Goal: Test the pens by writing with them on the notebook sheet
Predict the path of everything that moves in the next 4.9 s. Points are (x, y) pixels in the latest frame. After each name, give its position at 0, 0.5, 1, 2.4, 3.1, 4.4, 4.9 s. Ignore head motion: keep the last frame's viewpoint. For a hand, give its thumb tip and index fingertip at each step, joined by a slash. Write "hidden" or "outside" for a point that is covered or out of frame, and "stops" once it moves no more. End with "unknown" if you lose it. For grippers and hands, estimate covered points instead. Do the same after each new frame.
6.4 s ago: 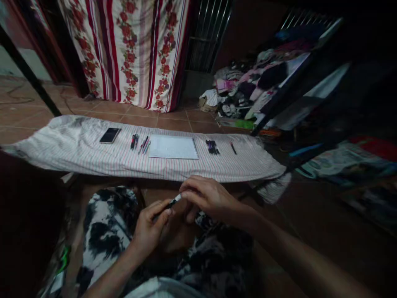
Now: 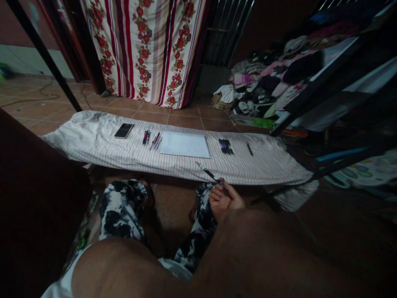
black and white pen: (210, 175) (208, 173) (217, 167) (217, 153) (211, 155) (224, 148) (223, 145)
right hand: (222, 183)/(222, 180) (221, 181)/(219, 179) (226, 165)/(224, 166) (210, 150)/(210, 151) (203, 151)/(201, 151) (216, 145)/(215, 146) unknown

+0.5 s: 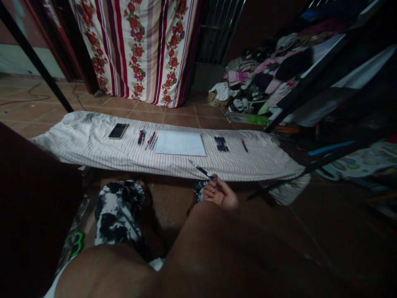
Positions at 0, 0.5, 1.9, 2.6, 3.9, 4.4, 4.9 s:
black and white pen: (203, 171) (213, 164) (213, 150) (207, 153) (220, 145) (219, 142) (217, 140)
right hand: (216, 178)/(215, 177) (221, 162)/(219, 163) (207, 147)/(206, 148) (200, 149)/(197, 149) (212, 142)/(211, 144) unknown

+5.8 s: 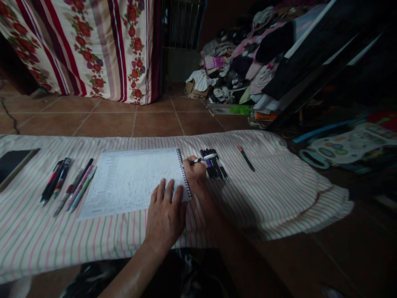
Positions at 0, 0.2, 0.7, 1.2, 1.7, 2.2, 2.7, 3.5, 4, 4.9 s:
black and white pen: (201, 159) (201, 160) (198, 160) (204, 162) (202, 159) (198, 159) (206, 163) (264, 156) (256, 159) (249, 160)
right hand: (187, 160)/(185, 164) (186, 160)/(184, 164) (185, 161)/(183, 164) (191, 159)/(188, 161) (187, 160)/(185, 164) (185, 161)/(183, 164) (191, 156)/(190, 155) (259, 163)/(263, 161) (254, 163)/(257, 165) (248, 164)/(251, 164)

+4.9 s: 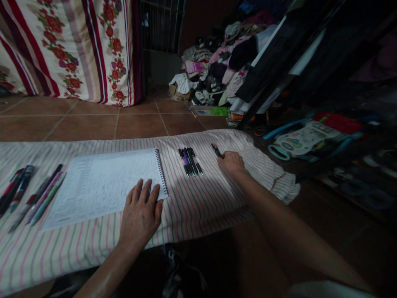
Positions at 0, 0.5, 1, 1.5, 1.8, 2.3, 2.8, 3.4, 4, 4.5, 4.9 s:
blue pen with red grip: (22, 189) (22, 189) (22, 189) (22, 189) (22, 189) (22, 189) (22, 189) (22, 189) (20, 183) (15, 175) outside
left hand: (160, 202)/(159, 186) (160, 201)/(159, 186) (159, 201)/(159, 186) (158, 203)/(156, 189) (134, 202)/(136, 192) (14, 217)/(30, 203) outside/(3, 225) outside/(17, 221) outside/(15, 225) outside/(2, 214) outside/(12, 202)
right hand: (220, 159)/(223, 159) (220, 158)/(225, 157) (218, 157)/(225, 157) (207, 149)/(212, 146) (168, 147)/(170, 143) (81, 174)/(81, 172) (38, 183)/(41, 183) (17, 190)/(22, 192) (13, 188)/(31, 187) (14, 179)/(23, 188) outside/(11, 216)

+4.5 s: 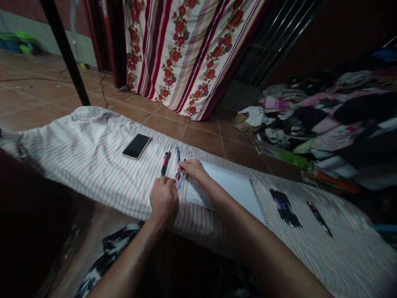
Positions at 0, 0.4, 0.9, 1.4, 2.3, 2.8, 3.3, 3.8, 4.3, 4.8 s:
blue pen with red grip: (179, 161) (192, 179) (209, 189) (226, 198) (236, 206) stops
left hand: (174, 185)/(177, 183) (196, 182)/(196, 183) (208, 189)/(209, 187) (227, 200)/(227, 196) (236, 208)/(233, 199) (235, 212)/(236, 204) (233, 216)/(236, 206) (232, 213)/(234, 206) (238, 211)/(234, 208) (237, 213)/(234, 210)
right hand: (180, 164)/(179, 171) (198, 185)/(199, 192) (232, 194)/(225, 195) (247, 202)/(241, 201) (255, 207)/(249, 205) (252, 207)/(244, 205) (248, 205)/(244, 211) (250, 204)/(241, 203) (251, 205)/(242, 203) (249, 205)/(244, 208)

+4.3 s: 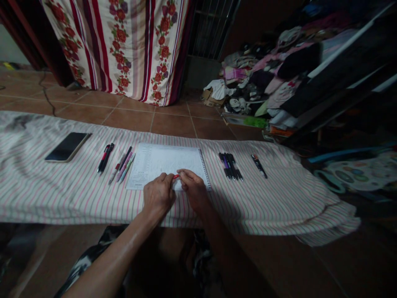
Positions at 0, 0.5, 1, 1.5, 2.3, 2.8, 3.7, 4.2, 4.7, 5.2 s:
right hand: (181, 172)/(178, 172) (181, 172)/(181, 177) (182, 171)/(182, 178) (184, 171)/(181, 173) (183, 173)/(183, 181) (184, 172)/(183, 180) (184, 174)/(182, 173) (184, 175)/(182, 177) (184, 176)/(182, 176) (186, 174)/(184, 175)

